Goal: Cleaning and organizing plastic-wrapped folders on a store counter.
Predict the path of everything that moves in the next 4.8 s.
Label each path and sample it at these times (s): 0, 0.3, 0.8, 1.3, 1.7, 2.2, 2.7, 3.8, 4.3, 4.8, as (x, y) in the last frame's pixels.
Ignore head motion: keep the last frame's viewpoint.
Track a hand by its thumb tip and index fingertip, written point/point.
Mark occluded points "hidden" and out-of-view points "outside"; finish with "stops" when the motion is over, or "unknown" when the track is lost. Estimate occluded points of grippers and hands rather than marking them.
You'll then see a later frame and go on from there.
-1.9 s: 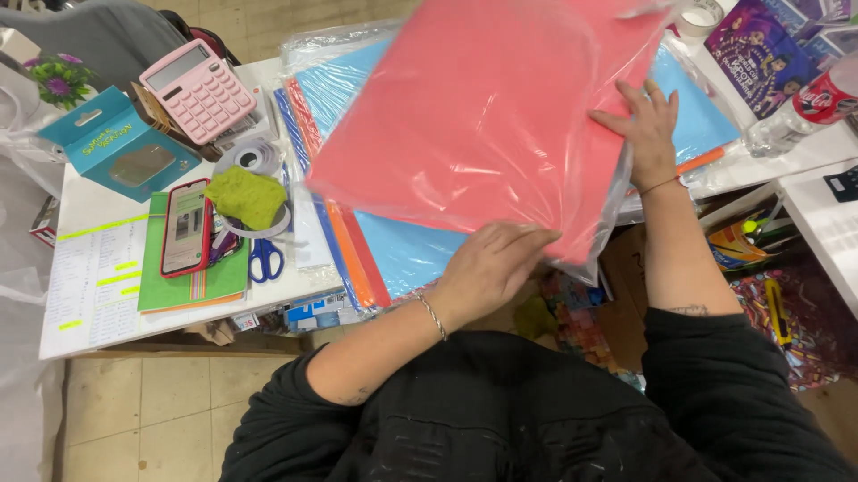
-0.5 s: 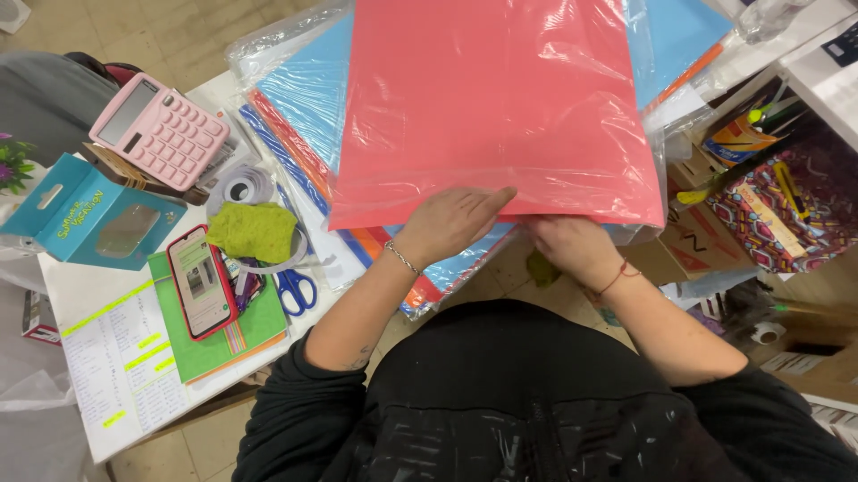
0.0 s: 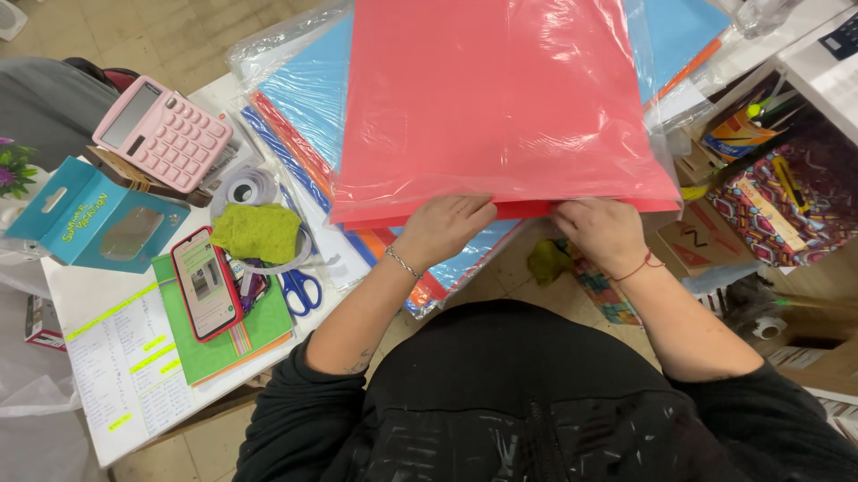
left hand: (475, 221)/(486, 210) (469, 213)/(489, 197) (474, 217)/(490, 201) (483, 221)/(486, 210) (477, 204)/(483, 197) (496, 235)/(489, 214) (480, 208)/(486, 198) (482, 212)/(485, 204) (492, 222)/(498, 205) (484, 211)/(491, 202)
right hand: (557, 212)/(560, 208) (561, 204)/(565, 198) (556, 219)/(558, 217) (550, 218)/(554, 206) (537, 237)/(533, 222) (560, 222)/(566, 217) (548, 231)/(540, 211) (557, 225)/(549, 212) (561, 221)/(563, 214) (553, 225)/(550, 206)

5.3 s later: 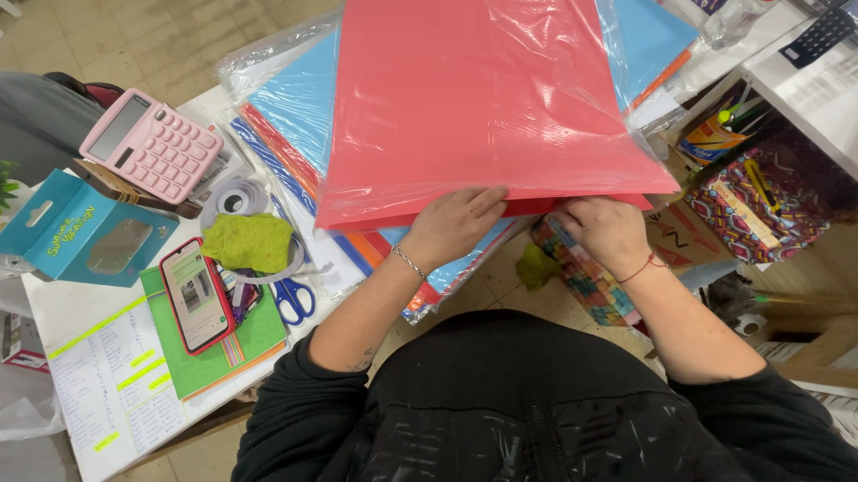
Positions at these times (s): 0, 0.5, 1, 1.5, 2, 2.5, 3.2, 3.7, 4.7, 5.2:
plastic-wrapped pack of red sheets: (479, 94) (479, 92) (476, 89) (473, 86) (474, 89) (473, 98) (490, 103) (490, 103) (503, 118) (479, 116)
lime green cloth: (247, 242) (247, 242) (247, 242) (247, 242) (247, 242) (247, 242) (252, 241) (490, 188) (619, 289) (553, 153)
left hand: (486, 220)/(497, 205) (481, 210)/(489, 199) (483, 211)/(489, 202) (484, 213)/(489, 205) (485, 229)/(489, 212) (476, 235)/(473, 200) (304, 238)/(284, 241) (489, 247)/(492, 227) (475, 235)/(449, 225) (431, 253)/(406, 229)
right hand: (558, 218)/(564, 211) (551, 231)/(544, 220) (551, 228)/(548, 210) (564, 216)/(575, 210) (555, 235)/(558, 226) (551, 249)/(551, 240) (447, 304)/(444, 287) (535, 234)/(502, 192) (607, 270)/(585, 275) (547, 212)/(525, 163)

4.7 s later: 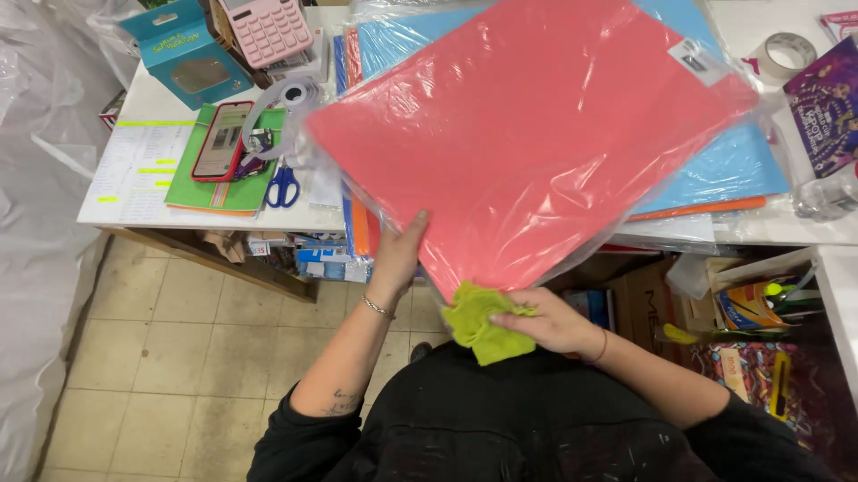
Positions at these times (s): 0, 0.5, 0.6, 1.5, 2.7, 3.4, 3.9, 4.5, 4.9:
plastic-wrapped pack of red sheets: (523, 141) (512, 130) (523, 127) (552, 128) (520, 121) (563, 101) (532, 31) (423, 10) (464, 70)
lime green cloth: (488, 324) (521, 184) (508, 191) (396, 79) (504, 182) (587, 164) outside outside (711, 112)
left hand: (424, 211)/(419, 195) (386, 203)/(385, 175) (385, 198)/(375, 173) (371, 173)/(357, 156) (362, 161)/(353, 145) (357, 110)/(335, 56) (387, 120)/(381, 99) (307, 75)/(298, 48) (366, 132)/(378, 132)
right hand: (505, 313)/(489, 307) (500, 238)/(512, 187) (499, 233)/(500, 197) (385, 112)/(379, 83) (495, 226)/(473, 199) (598, 198)/(576, 168) outside (767, 18)/outside (690, 133)/(710, 108)

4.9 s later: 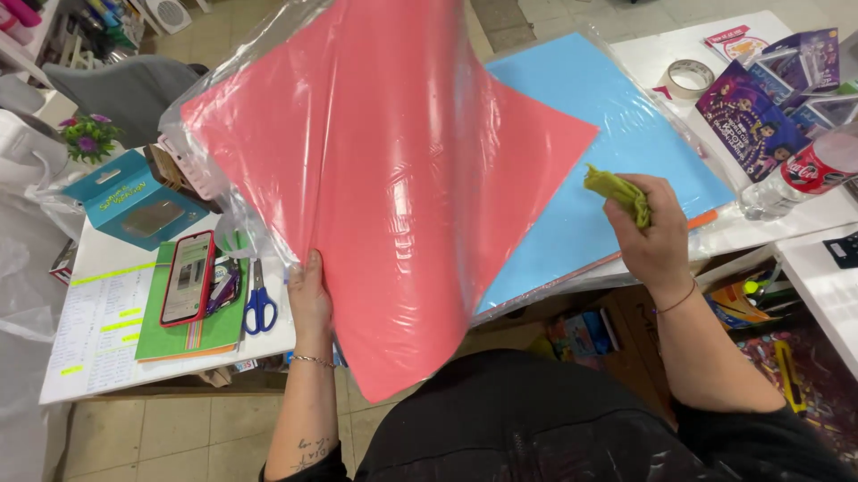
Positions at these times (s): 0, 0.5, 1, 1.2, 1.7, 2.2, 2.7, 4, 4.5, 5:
plastic-wrapped pack of red sheets: (395, 167) (438, 179) (460, 183) (462, 181) (487, 179) (471, 177) (457, 188) (397, 285) (375, 306) (217, 412)
lime green cloth: (619, 194) (584, 215) (457, 265) (454, 207) (340, 204) (448, 62) (455, 125) (670, 119) hidden hidden
left hand: (312, 252)/(325, 247) (326, 249)/(330, 246) (352, 256)/(317, 248) (357, 262)/(313, 245) (357, 275)/(325, 265) (347, 273)/(323, 267) (347, 270)/(320, 258) (268, 442)/(245, 423) outside outside
right hand: (611, 201)/(620, 178) (584, 223)/(586, 206) (471, 315)/(456, 292) (470, 242)/(457, 227) (354, 250)/(334, 222) (437, 90)/(439, 65) (450, 161)/(440, 135) (592, 241)/(590, 257) (515, 383)/(496, 372) (359, 461)/(342, 449)

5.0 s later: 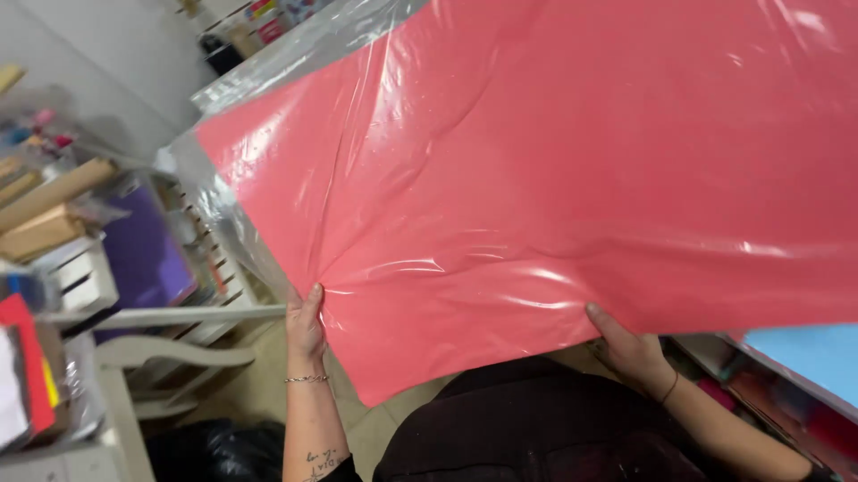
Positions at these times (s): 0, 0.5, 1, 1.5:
plastic-wrapped pack of red sheets: (563, 174) (355, 156) (296, 122) (197, 90)
left hand: (318, 284)/(301, 257) (278, 311)/(277, 307) (302, 284)/(313, 281) (229, 237)/(229, 237)
right hand: (591, 310)/(588, 290) (412, 164)/(401, 159) (349, 123)/(343, 126) (253, 99)/(247, 99)

